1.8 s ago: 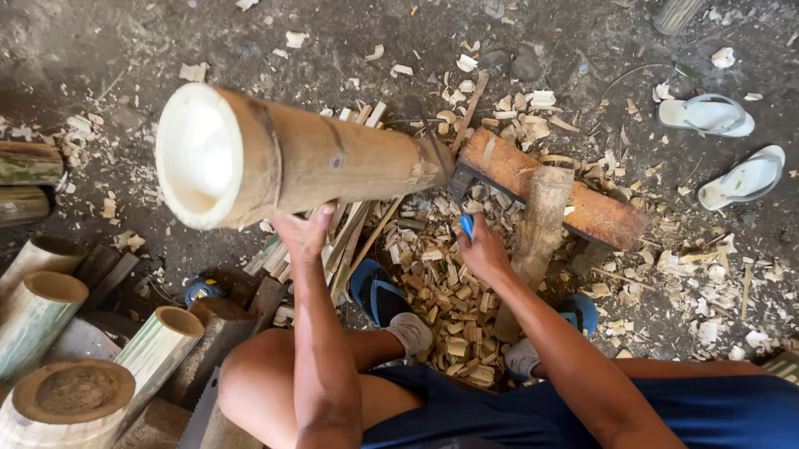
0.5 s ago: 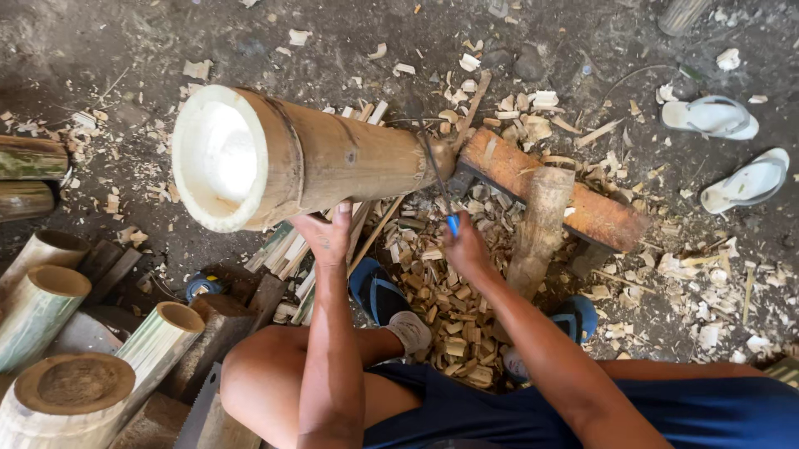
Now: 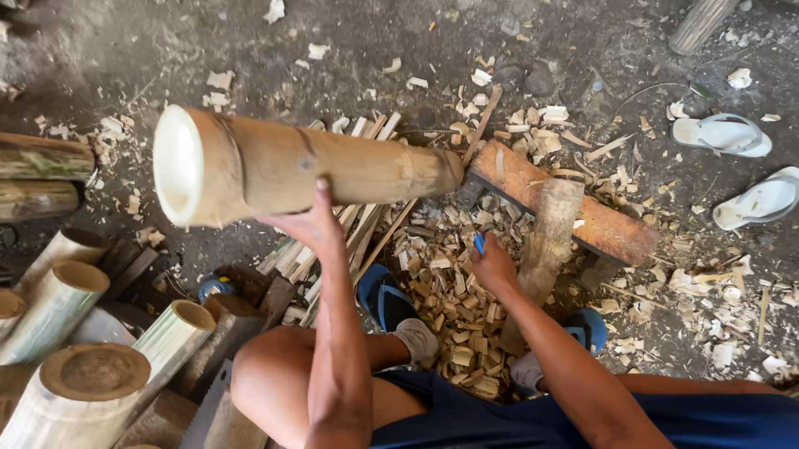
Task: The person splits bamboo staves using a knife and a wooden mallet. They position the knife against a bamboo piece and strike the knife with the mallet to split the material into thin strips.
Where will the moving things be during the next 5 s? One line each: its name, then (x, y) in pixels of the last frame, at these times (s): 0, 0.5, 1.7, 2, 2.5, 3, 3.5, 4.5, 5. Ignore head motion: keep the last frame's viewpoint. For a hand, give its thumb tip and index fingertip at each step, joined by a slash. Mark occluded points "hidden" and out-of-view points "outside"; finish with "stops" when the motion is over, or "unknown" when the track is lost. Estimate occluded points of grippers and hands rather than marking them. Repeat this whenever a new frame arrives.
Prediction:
large shaved bamboo tube: (306, 168) (354, 147) (326, 160) (326, 162) (308, 176) (331, 164) (337, 180) (334, 169) (348, 179)
blue-handled knife: (472, 222) (468, 196) (416, 191) (418, 194) (455, 205) (464, 194) (461, 203) (441, 176) (475, 177)
left hand: (330, 184)/(256, 198) (388, 198)/(314, 169) (370, 188)/(285, 183) (368, 186)/(286, 190) (321, 194)/(237, 208) (360, 201)/(284, 186) (364, 212)/(305, 188) (349, 215)/(307, 191) (355, 218)/(351, 204)
right hand: (474, 248)/(483, 239) (481, 239)/(483, 225) (447, 235)/(453, 224) (440, 238)/(445, 229) (465, 250)/(474, 239) (475, 239)/(477, 227) (467, 239)/(470, 230) (459, 220)/(459, 215) (478, 219)/(478, 219)

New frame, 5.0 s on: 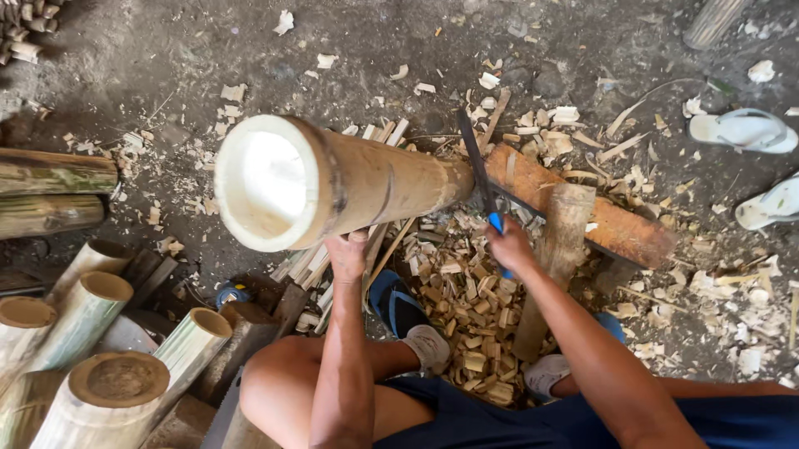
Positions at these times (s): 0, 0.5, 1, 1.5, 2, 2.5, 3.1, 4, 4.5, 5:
large shaved bamboo tube: (356, 182) (506, 298) (487, 263) (460, 135) (525, 50) (527, 42) (560, 74) (596, 63) (515, 56) (535, 68)
blue-handled knife: (482, 181) (503, 194) (528, 190) (560, 274) (589, 238) (661, 208) (675, 240) (675, 165) (591, 219) (587, 187)
wooden log mallet: (557, 258) (557, 258) (557, 258) (557, 258) (557, 258) (557, 258) (645, 299) (629, 296) stops
left hand: (362, 221)/(358, 208) (447, 232)/(475, 239) (437, 220)/(457, 207) (424, 153)/(409, 122) (517, 114)/(437, 61) (580, 128)/(477, 71) (586, 119)/(485, 66) (617, 93)/(526, 33) (553, 125)/(454, 79) (580, 137)/(473, 99)
right hand: (485, 223)/(485, 223) (521, 237)/(516, 240) (530, 248)/(529, 241) (534, 292)/(551, 284) (565, 283)/(575, 281) (585, 250)/(628, 257) (622, 282)/(631, 280) (619, 227)/(627, 225) (580, 267)/(591, 267) (579, 239)/(593, 236)

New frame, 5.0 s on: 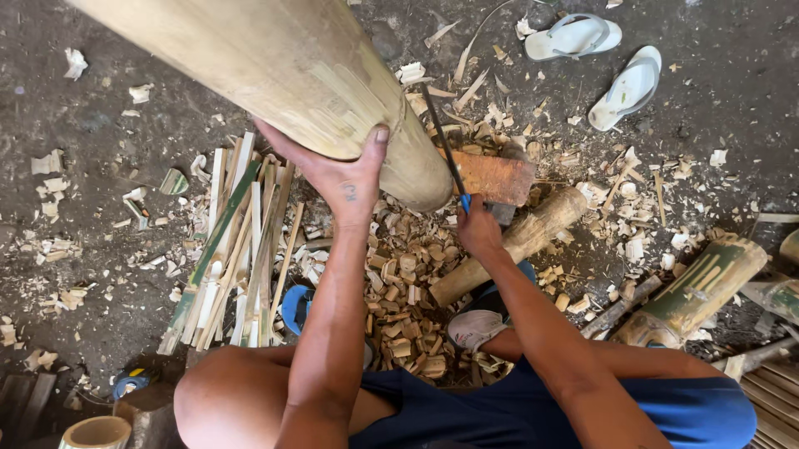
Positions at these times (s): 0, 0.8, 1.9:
large shaved bamboo tube: (300, 72) (261, 84) (253, 84)
blue-handled knife: (448, 152) (468, 117) (457, 164)
left hand: (382, 130)/(253, 126) (342, 144)/(229, 124) (332, 166)/(240, 133)

